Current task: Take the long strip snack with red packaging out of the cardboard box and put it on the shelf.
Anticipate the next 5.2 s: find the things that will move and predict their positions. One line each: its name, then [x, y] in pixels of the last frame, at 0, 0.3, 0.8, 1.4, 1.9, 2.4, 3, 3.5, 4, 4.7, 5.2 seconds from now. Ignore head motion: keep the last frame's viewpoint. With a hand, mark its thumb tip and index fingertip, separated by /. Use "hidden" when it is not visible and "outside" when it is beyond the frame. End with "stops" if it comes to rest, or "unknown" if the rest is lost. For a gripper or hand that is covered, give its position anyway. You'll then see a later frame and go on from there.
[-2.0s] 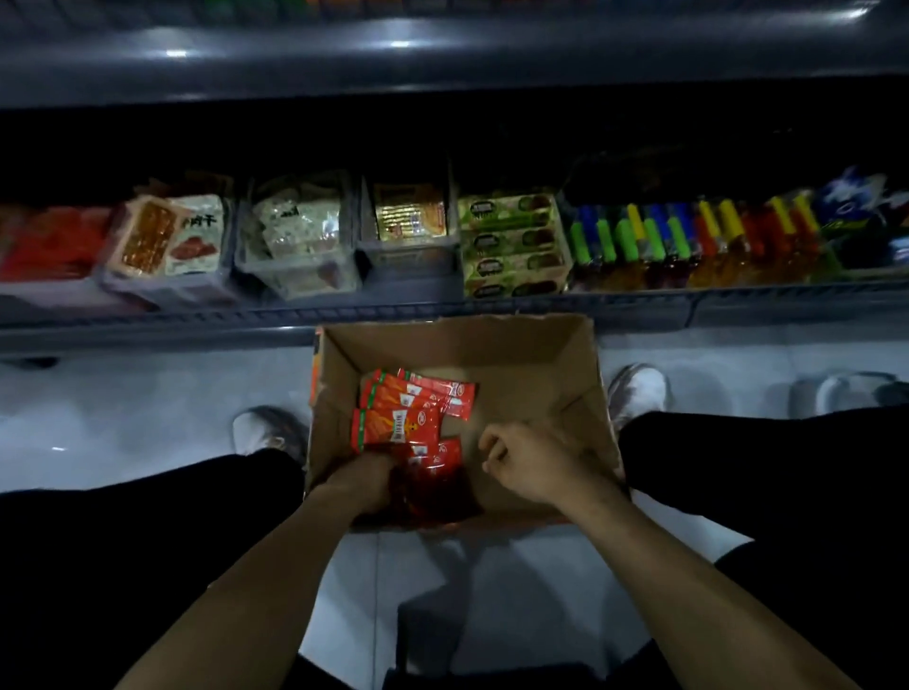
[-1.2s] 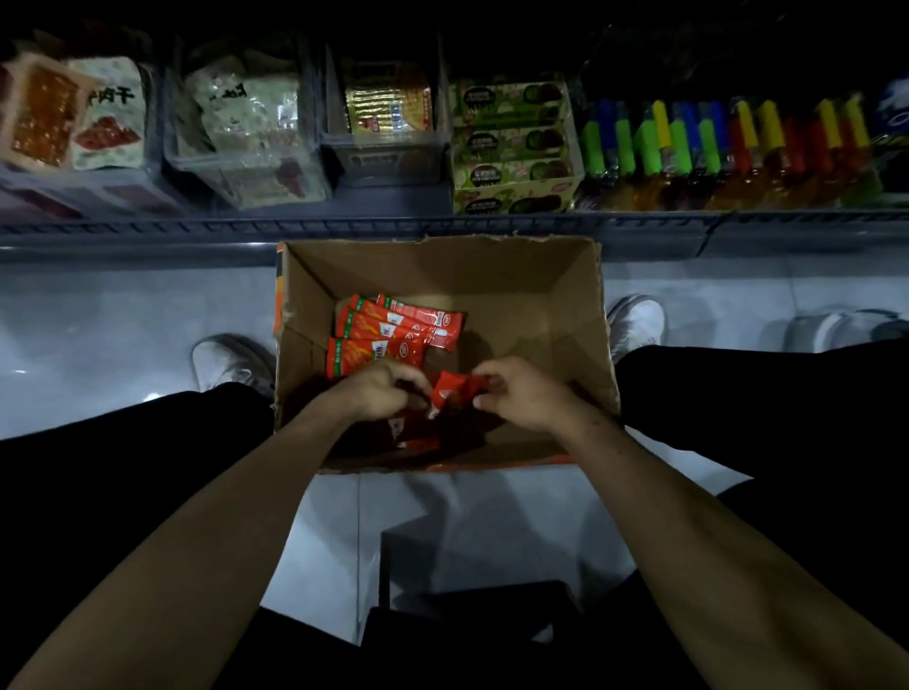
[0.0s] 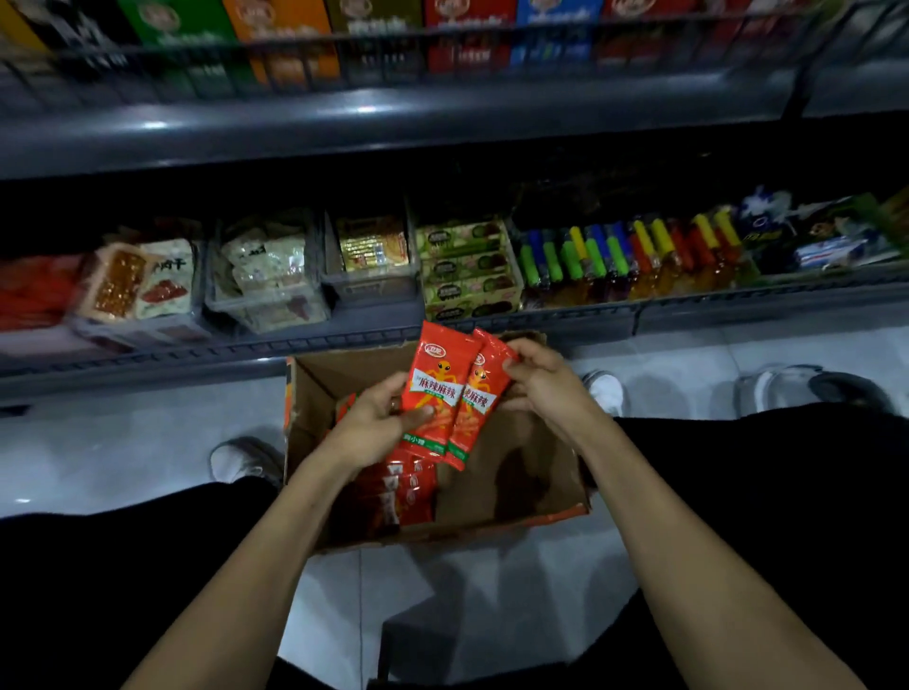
red snack packet: [480, 396] [523, 321] [671, 34] hidden hidden hidden hidden hidden hidden hidden hidden
red snack packet: [436, 387] [484, 316] outside outside outside outside outside stops
red snack packet: hidden hidden hidden hidden hidden hidden hidden [402, 473] [399, 486] [435, 458] [470, 464]
left hand: [431, 413]/[434, 386] [485, 337]/[479, 309] [642, 15]/outside [590, 37]/outside [591, 47]/outside [592, 52]/outside [543, 74]/[557, 49] [385, 463]/[398, 460] [386, 470]/[381, 459] [415, 467]/[416, 453] [377, 496]/[384, 479]
right hand: [503, 361]/[490, 361] [512, 269]/[519, 260] outside outside outside outside [662, 5]/[645, 1] [459, 429]/[450, 426] [461, 470]/[461, 463] [449, 450]/[450, 437] [486, 452]/[484, 451]

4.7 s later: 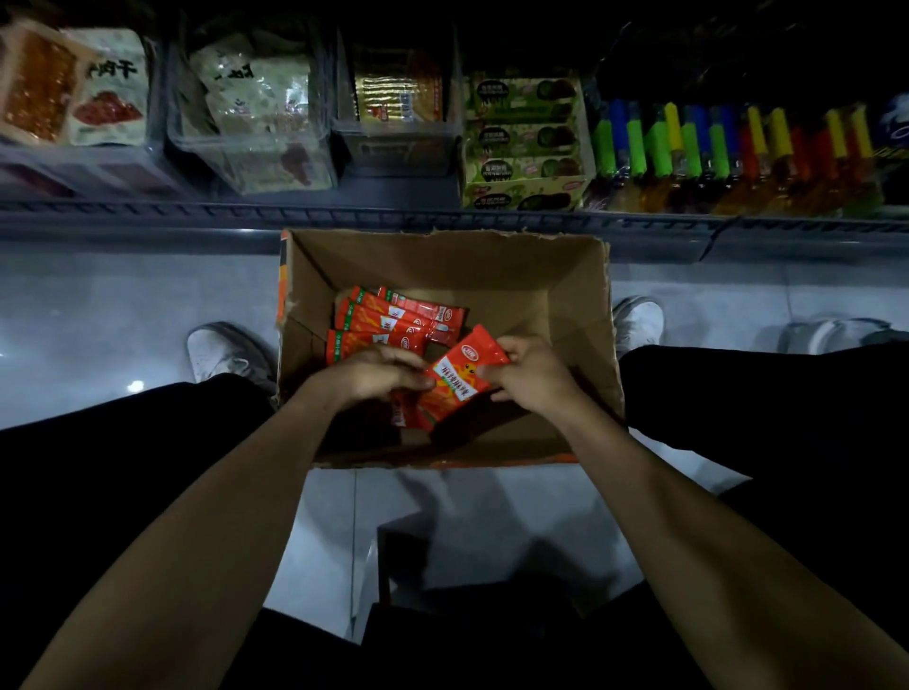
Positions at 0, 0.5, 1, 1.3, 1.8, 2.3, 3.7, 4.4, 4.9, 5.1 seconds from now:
red snack packet: [457, 377] [496, 388] [486, 344] [567, 258] outside hidden hidden hidden hidden hidden
red snack packet: hidden [407, 389] [465, 297] [530, 283] outside hidden outside hidden hidden hidden
left hand: [432, 385]/[434, 368] [380, 407]/[388, 389] [443, 318]/[451, 314] [510, 298]/[514, 275] outside outside outside [410, 310]/[425, 298] [395, 375]/[389, 353] [391, 385]/[386, 367]
right hand: [477, 371]/[478, 355] [518, 378]/[515, 376] [510, 317]/[515, 306] [543, 256]/[581, 240] outside unknown

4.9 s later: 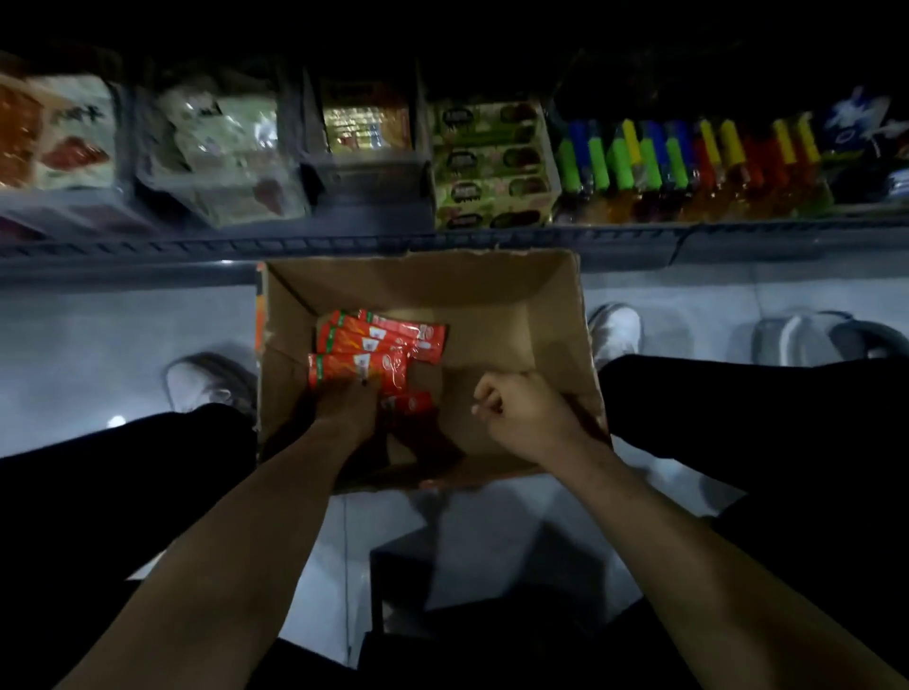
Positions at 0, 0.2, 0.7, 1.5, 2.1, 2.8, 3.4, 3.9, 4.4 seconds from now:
red snack packet: [395, 403] [400, 416] [473, 388] [488, 371] [538, 333] hidden hidden hidden hidden
red snack packet: [358, 370] [358, 370] [374, 385] [407, 360] [512, 294] outside outside outside outside
left hand: [380, 397]/[373, 376] [377, 408]/[371, 389] [400, 380]/[406, 360] [407, 362]/[410, 351] [488, 290]/[465, 290] outside outside outside outside
right hand: [476, 407]/[476, 406] [494, 399]/[493, 399] [496, 376]/[494, 373] [514, 358]/[501, 351] [577, 211]/[538, 235] outside outside outside outside

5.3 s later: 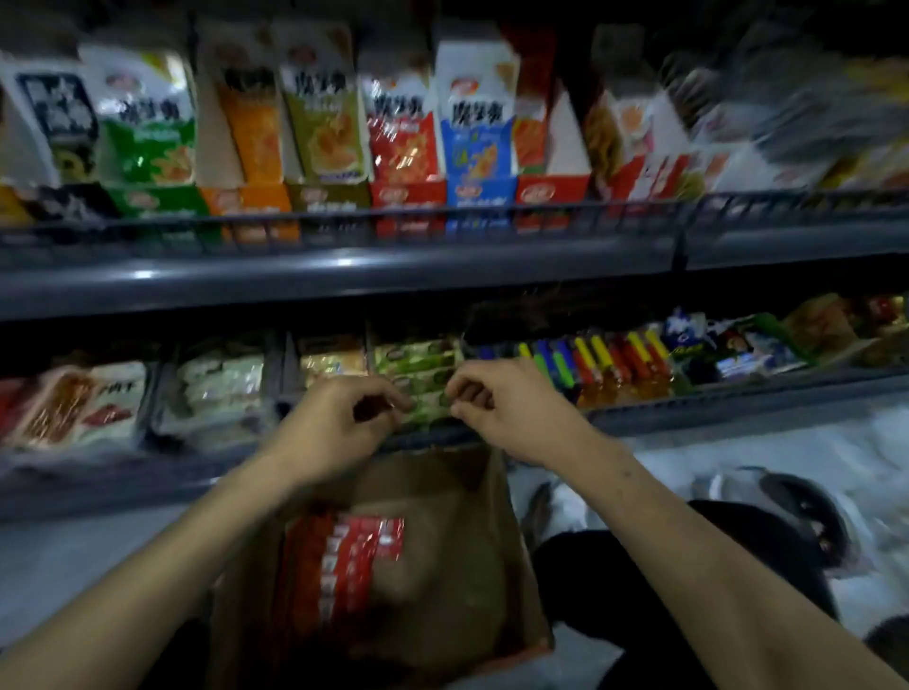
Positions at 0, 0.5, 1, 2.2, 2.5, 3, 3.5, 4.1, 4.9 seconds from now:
red snack packet: [327, 605] [328, 622] [329, 632] [409, 587] [406, 581] [394, 547] [408, 549] hidden hidden
red snack packet: [329, 590] [329, 590] [329, 590] [329, 590] [336, 616] [367, 523] [401, 503] [585, 233] [545, 71]
left hand: [399, 420]/[411, 414] [327, 611]/[325, 598] [308, 588]/[311, 584] [317, 605]/[316, 559] [315, 608]/[323, 591] [371, 555]/[366, 529] [408, 528]/[406, 497] [482, 273]/[498, 249] [505, 235]/[532, 161]
right hand: [455, 407]/[450, 397] [392, 603]/[390, 590] [402, 593]/[397, 602] [426, 567]/[430, 555] [424, 558]/[426, 548] [425, 505]/[412, 496] [390, 503]/[411, 459] [572, 231]/[575, 200] [553, 74]/[558, 50]

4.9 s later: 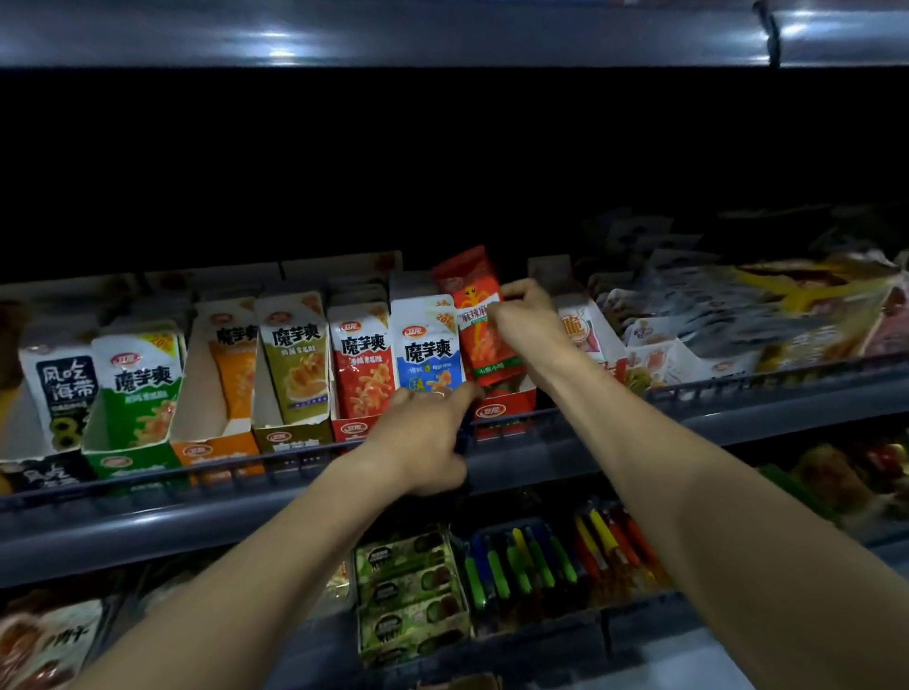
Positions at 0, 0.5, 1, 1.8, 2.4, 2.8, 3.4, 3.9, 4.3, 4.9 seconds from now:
red snack packet: [479, 314] [480, 340] stops
left hand: [461, 453]/[481, 380] [462, 459]/[477, 385] [457, 452]/[478, 381] [378, 569]/[392, 550] outside unknown
right hand: [489, 311]/[491, 293] [481, 337]/[485, 300] [487, 334]/[494, 284] [441, 523]/[443, 521] outside outside outside outside outside outside

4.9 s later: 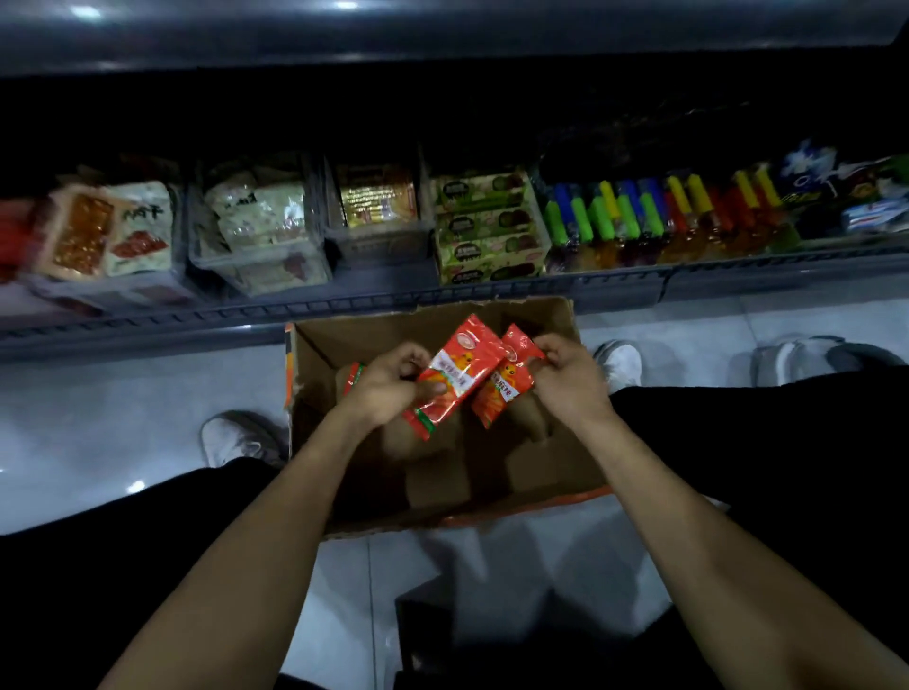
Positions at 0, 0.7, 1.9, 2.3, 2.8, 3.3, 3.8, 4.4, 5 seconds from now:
red snack packet: [507, 377] [560, 304] hidden hidden hidden hidden hidden hidden hidden
red snack packet: [453, 374] [602, 245] outside outside outside outside hidden hidden hidden
red snack packet: [352, 378] [352, 378] [352, 378] [352, 378] [352, 378] [352, 378] [352, 378] [393, 410] [466, 403]
left hand: [438, 396]/[432, 374] [519, 275]/[515, 242] outside outside outside outside [404, 393]/[402, 389] [397, 421]/[387, 384] [453, 420]/[450, 405]
right hand: [527, 360]/[517, 357] [592, 173]/[565, 202] outside outside outside outside [483, 355]/[479, 354] [492, 414]/[481, 410] [476, 387]/[490, 380]

